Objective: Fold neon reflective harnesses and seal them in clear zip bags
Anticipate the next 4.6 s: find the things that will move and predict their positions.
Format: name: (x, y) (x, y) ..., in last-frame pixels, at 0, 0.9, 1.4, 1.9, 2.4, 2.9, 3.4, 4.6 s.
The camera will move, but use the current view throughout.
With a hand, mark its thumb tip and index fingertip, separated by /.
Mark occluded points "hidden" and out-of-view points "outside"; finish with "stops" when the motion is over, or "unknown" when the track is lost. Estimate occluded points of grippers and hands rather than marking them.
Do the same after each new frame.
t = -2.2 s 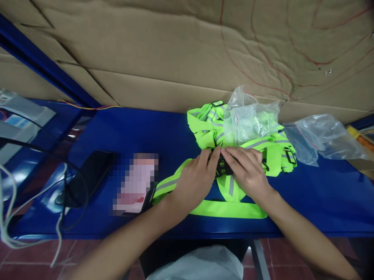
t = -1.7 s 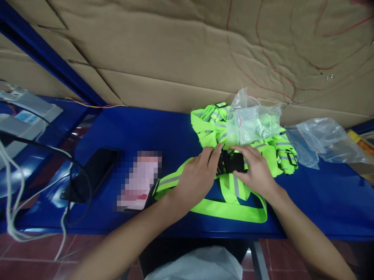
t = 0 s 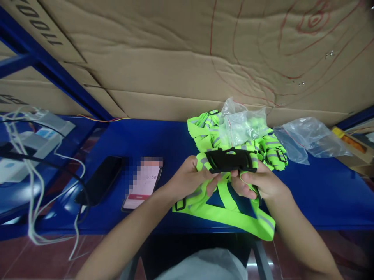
neon reflective harness with black buckle: (228, 179) (218, 181) (215, 186) (215, 174) (214, 175) (211, 175) (205, 172) (207, 170)
left hand: (222, 170)/(216, 185) (228, 179)/(226, 162) (230, 193)/(228, 176) unknown
right hand: (241, 179)/(230, 177) (219, 172)/(210, 161) (220, 175)/(210, 159) (221, 166)/(214, 149) (214, 167)/(217, 150) (220, 166)/(198, 161) (205, 165)/(195, 146) (222, 155)/(199, 146)

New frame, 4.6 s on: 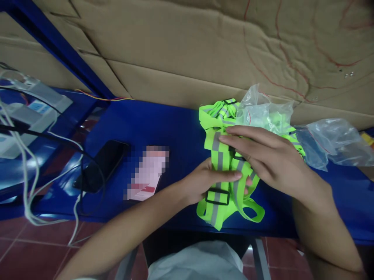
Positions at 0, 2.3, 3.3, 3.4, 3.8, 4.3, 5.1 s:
neon reflective harness with black buckle: (227, 171) (222, 168) (227, 162) (221, 164) (219, 159) (228, 162) (259, 121)
right hand: (245, 155)/(220, 142) (233, 158)/(215, 143) (237, 161)/(231, 135) (237, 166)/(228, 144) (229, 159)/(212, 136) (228, 159)/(221, 130) (274, 102)/(267, 99)

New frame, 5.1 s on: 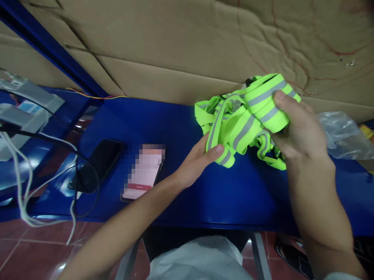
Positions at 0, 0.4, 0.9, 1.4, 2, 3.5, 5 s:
neon reflective harness with black buckle: (254, 115) (265, 114) (267, 112) (264, 117) (273, 106) (265, 117) hidden
left hand: (227, 146)/(228, 130) (224, 151)/(216, 139) (231, 155)/(221, 143) (221, 169)/(229, 141) (225, 148)/(220, 131) (233, 176)/(232, 149) (219, 161)/(220, 148)
right hand: (270, 95)/(263, 92) (294, 81)/(278, 85) (296, 80)/(283, 84) (286, 82)/(271, 83) (306, 75)/(290, 78) (292, 81)/(279, 85) unknown

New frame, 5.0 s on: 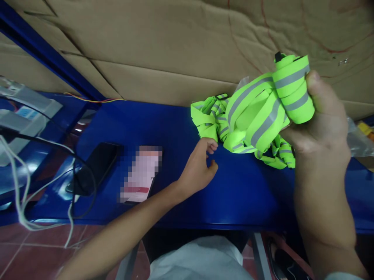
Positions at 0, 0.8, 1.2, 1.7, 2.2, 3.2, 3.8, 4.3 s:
neon reflective harness with black buckle: hidden (235, 146) (238, 158) (239, 148) (223, 153) (215, 152) (223, 145) (214, 137)
left hand: (215, 162)/(216, 149) (235, 172)/(235, 159) (208, 167)/(231, 172) (223, 167)/(233, 160) (230, 173)/(230, 156) (220, 149)/(224, 141) (218, 148)/(218, 132) (220, 155)/(214, 132)

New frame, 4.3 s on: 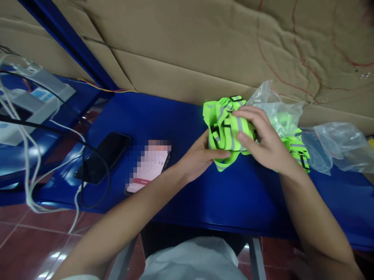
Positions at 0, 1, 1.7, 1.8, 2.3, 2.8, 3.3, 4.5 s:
neon reflective harness with black buckle: (230, 138) (267, 134) (244, 147) (242, 146) (233, 154) (223, 149) (224, 143) (214, 137)
left hand: (236, 157)/(229, 133) (237, 154)/(227, 101) (250, 171)/(253, 163) (250, 171)/(254, 166) (250, 176)/(247, 167) (208, 141)/(236, 153) (232, 153)/(234, 144) (208, 134)/(204, 118)
right hand: (233, 141)/(233, 114) (294, 111)/(274, 108) (247, 132)/(256, 121) (241, 134)/(250, 122) (227, 155)/(231, 139) (233, 148)/(219, 142) (232, 142)/(233, 113) (220, 167)/(208, 132)

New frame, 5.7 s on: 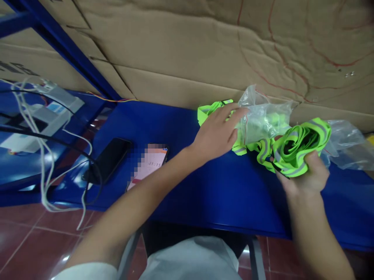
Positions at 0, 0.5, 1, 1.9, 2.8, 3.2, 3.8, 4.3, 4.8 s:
neon reflective harness with black buckle: (300, 146) (236, 170) (240, 164) (229, 168) (224, 177) (227, 177) (223, 175) (220, 165) (222, 161)
clear zip bag: (263, 122) (223, 123) (220, 120) (202, 130) (200, 128) (204, 132) (203, 135) (200, 136) (194, 142)
left hand: (234, 128)/(247, 114) (222, 147)/(219, 148) (219, 166)/(220, 154) (229, 166)/(222, 147) (227, 165)/(222, 150) (228, 167)/(225, 153) (228, 166)/(225, 155) (223, 162)/(226, 155) (223, 160)/(229, 152)
right hand: (305, 151)/(294, 135) (233, 172)/(235, 152) (236, 163)/(239, 149) (231, 164)/(236, 154) (226, 171)/(228, 160) (229, 170)/(239, 154) (234, 171)/(241, 154) (225, 177)/(238, 153) (229, 168)/(238, 150)

